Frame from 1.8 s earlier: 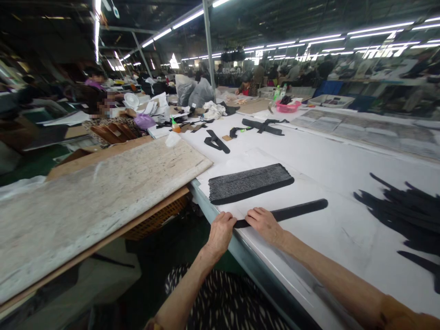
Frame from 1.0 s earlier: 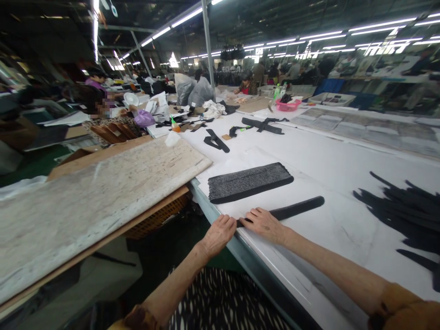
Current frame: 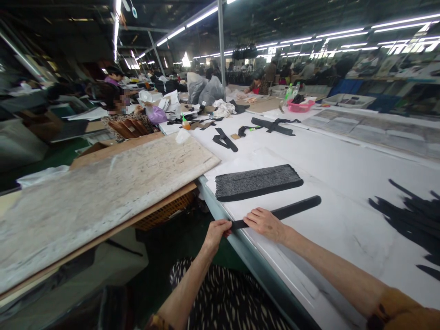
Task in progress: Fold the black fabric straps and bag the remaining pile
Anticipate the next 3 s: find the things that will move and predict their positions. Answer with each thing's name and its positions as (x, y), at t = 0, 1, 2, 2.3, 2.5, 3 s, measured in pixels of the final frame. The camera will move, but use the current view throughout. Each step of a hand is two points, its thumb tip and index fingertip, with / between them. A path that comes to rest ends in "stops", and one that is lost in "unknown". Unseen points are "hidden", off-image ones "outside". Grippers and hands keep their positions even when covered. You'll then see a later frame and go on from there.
black fabric strap: (276, 214) (258, 225) (241, 233) (241, 231) (239, 232) (220, 246)
left hand: (233, 223)/(232, 230) (217, 236)/(215, 243) (239, 229)/(237, 237) (239, 230)/(237, 237) (235, 232)/(233, 239) (217, 245)/(215, 254)
right hand: (249, 221)/(247, 222) (271, 218)/(264, 220) (248, 225)/(247, 227) (266, 218)/(262, 220) (263, 219)/(260, 221) (252, 226)/(251, 227)

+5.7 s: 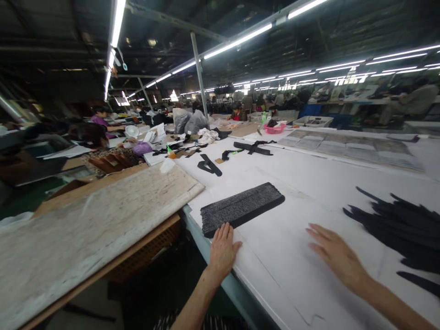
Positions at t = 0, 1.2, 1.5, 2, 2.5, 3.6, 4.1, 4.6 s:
black fabric strap: hidden hidden hidden hidden hidden hidden (292, 215) (274, 232)
left hand: (237, 241)/(233, 227) (237, 244)/(234, 229) (218, 248)/(222, 243) (220, 256)/(228, 254) (221, 245)/(227, 233) (233, 232)/(236, 221) (234, 237)/(240, 238) (235, 253)/(237, 243)
right hand: (299, 245)/(294, 233) (254, 251)/(248, 250) (237, 239)/(233, 241) (223, 235)/(222, 238) (223, 226)/(221, 232) unknown

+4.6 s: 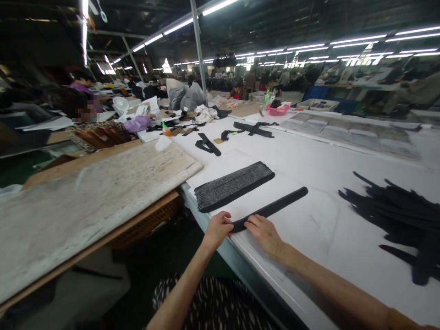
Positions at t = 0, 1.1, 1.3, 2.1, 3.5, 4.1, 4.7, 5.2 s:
black fabric strap: (269, 209) (268, 210) (267, 210) (269, 210) (264, 214) (259, 219) (232, 239) (225, 241)
left hand: (231, 227)/(233, 219) (222, 227)/(228, 229) (221, 229)/(228, 230) (223, 227)/(227, 223) (222, 230)/(222, 239) (215, 236)/(214, 244) (202, 253)/(197, 263) (212, 239)/(214, 239)
right hand: (249, 225)/(245, 229) (238, 220)/(236, 222) (238, 221)/(238, 224) (240, 225)/(235, 224) (233, 230)/(229, 231) (248, 223)/(242, 225) (238, 232)/(235, 234) (231, 236)/(231, 238)

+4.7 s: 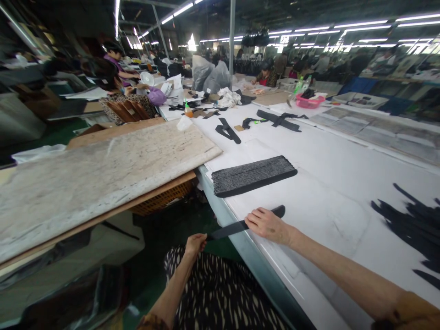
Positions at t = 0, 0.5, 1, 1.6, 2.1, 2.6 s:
black fabric strap: (243, 225) (237, 227) (242, 225) (221, 235) (220, 235) (214, 237)
left hand: (211, 232)/(207, 240) (224, 222)/(225, 223) (240, 224)/(236, 231) (221, 233)/(218, 241) (222, 232)/(219, 240) (216, 235)/(209, 245)
right hand: (252, 221)/(248, 222) (245, 223)/(244, 225) (261, 217)/(258, 219) (247, 222)/(248, 224) (260, 218)/(257, 220) (267, 212)/(263, 215)

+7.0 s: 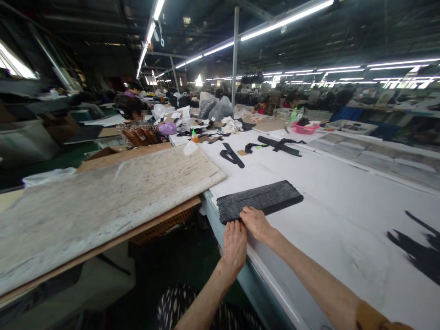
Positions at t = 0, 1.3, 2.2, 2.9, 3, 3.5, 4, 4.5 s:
black fabric strap: hidden (359, 211) (287, 235) (294, 234) stops
left hand: (239, 231)/(242, 225) (235, 229)/(243, 219) (246, 247)/(251, 235) (250, 246)/(256, 239) (250, 245)/(256, 241) (248, 243)/(255, 244) (249, 252)/(254, 251) (227, 254)/(239, 249)
right hand: (246, 218)/(243, 221) (362, 214)/(365, 223) (321, 241)/(305, 228) (322, 234)/(313, 233) (302, 232)/(297, 233) (264, 240)/(264, 245) (267, 244)/(262, 243) (269, 244)/(259, 242)

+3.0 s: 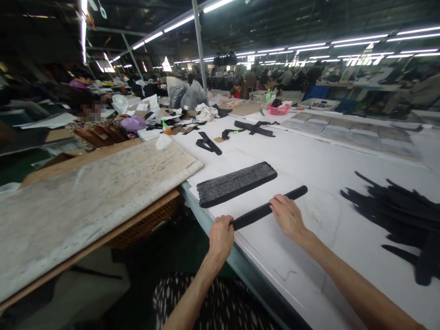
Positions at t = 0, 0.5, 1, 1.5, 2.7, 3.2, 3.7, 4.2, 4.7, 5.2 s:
black fabric strap: (265, 210) (269, 208) (269, 208) (268, 209) (259, 218) (239, 231) (241, 233) (235, 232) (226, 239) (229, 236)
left hand: (228, 227)/(234, 222) (226, 225)/(233, 225) (228, 232)/(233, 231) (207, 239)/(219, 232) (216, 238)/(216, 244) (206, 250)/(203, 256) (200, 256)/(199, 262) (205, 251)/(202, 257) (205, 243)/(206, 243) (226, 235)/(224, 244)
right hand: (273, 205)/(269, 207) (241, 219)/(241, 223) (243, 222)/(239, 222) (245, 221)/(237, 222) (248, 221)/(243, 223) (243, 225)/(240, 228) (247, 226)/(243, 229) (240, 226)/(237, 228) (236, 230)/(234, 231) (249, 221)/(247, 224)

